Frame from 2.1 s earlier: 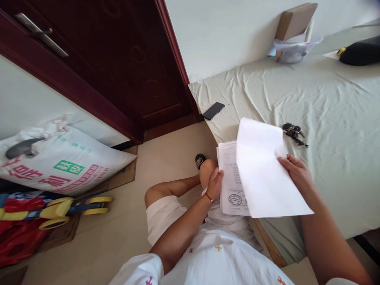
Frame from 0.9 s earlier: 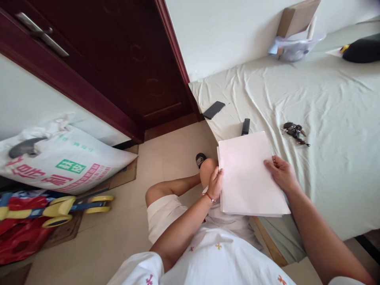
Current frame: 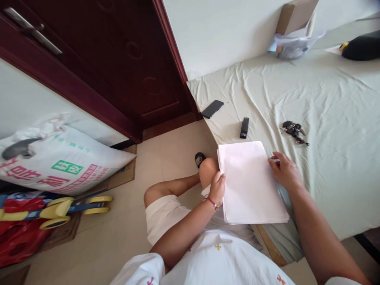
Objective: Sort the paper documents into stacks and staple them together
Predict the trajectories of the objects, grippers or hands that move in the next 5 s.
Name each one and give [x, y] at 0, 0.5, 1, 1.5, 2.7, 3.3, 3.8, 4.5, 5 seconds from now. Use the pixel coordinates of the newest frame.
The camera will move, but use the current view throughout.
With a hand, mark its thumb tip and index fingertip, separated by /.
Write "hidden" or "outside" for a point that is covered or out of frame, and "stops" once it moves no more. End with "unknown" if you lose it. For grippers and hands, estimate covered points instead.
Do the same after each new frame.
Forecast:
stack of paper documents: [249, 184] [252, 190] [252, 188] [253, 190] [253, 195] [253, 197] [252, 196] [254, 200] [253, 201]
right hand: [269, 160]/[270, 154] [272, 160]/[272, 155] [270, 161]/[269, 158] [266, 156]/[264, 153] [232, 152]/[229, 152] [230, 152]/[230, 154] [229, 151]/[226, 151] [227, 155]/[225, 156] [230, 155]/[227, 151]

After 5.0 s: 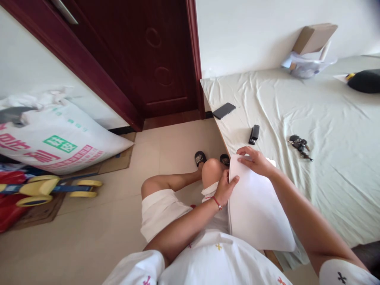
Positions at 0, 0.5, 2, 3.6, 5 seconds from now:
stack of paper documents: [257, 206] [257, 207] [258, 198] [274, 150] [265, 177]
left hand: [239, 176]/[236, 175] [237, 177]/[239, 174] [239, 166]/[240, 167] [251, 145]/[252, 148] [251, 151]/[250, 152]
right hand: [240, 158]/[237, 155] [241, 163]/[239, 163] [241, 154]/[238, 158] [287, 157]/[284, 160] [281, 175]/[280, 182]

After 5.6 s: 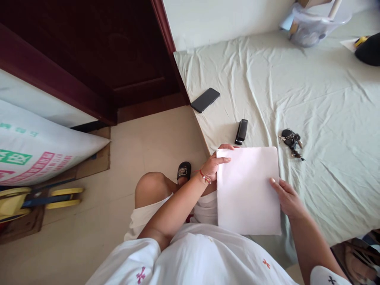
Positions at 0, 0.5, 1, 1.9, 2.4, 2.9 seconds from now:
stack of paper documents: [248, 189] [255, 190] [260, 184] hidden hidden hidden
black stapler: [241, 132] [241, 132] [242, 130] [228, 135] [229, 141] [229, 144]
left hand: [232, 162]/[235, 147] [229, 148]/[232, 145] [240, 127]/[238, 125] [234, 133]/[226, 125] [235, 124]/[237, 119] [235, 126]/[234, 124]
right hand: [268, 180]/[263, 183] [272, 175]/[272, 179] [278, 169]/[275, 169] unknown

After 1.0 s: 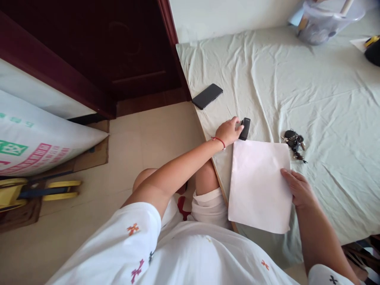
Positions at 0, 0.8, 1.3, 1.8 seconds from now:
black stapler: [245, 129] [232, 134] [233, 139] [234, 142]
left hand: [242, 126]/[241, 123] [236, 132]/[228, 123] [238, 123]/[240, 118] [237, 125]/[237, 122]

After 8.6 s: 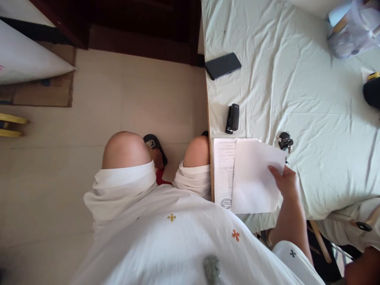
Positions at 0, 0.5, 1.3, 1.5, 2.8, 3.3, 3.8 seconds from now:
blank white sheet: [256, 177] [272, 146] [177, 151] [183, 155] [174, 151] [171, 149] [168, 148]
printed form with round stamps: [226, 174] [226, 174] [238, 174] [237, 176] [266, 168] [241, 171] [249, 173]
right hand: [269, 166]/[270, 168] [288, 151]/[293, 149] [258, 162]/[261, 161] [254, 167]/[257, 168] [291, 165]/[292, 165] [257, 163]/[262, 160] [264, 168]/[265, 167]

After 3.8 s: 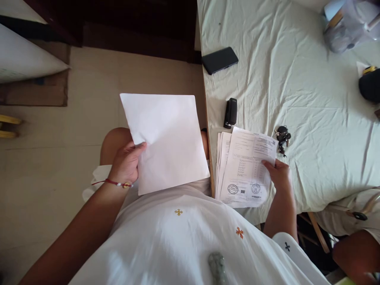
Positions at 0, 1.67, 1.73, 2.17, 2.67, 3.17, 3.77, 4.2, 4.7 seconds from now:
stack of paper documents: [221, 162] [221, 162] [221, 162] [221, 162] [221, 162] [221, 162] [221, 162] [221, 162] [234, 171]
blank white sheet: [167, 143] hidden [167, 144] [168, 144] [169, 142] [235, 145] [241, 170] [238, 170] [234, 171]
printed form with round stamps: [248, 167] [256, 165] [252, 165] [249, 165] [246, 168] [239, 195] hidden hidden hidden
right hand: [263, 162]/[264, 161] [269, 159]/[269, 158] [266, 158]/[265, 157] [266, 156]/[264, 158] [267, 158]/[265, 160] [283, 158]/[270, 148] [259, 162]/[257, 162] [257, 162]/[261, 157] [250, 167]/[249, 166]

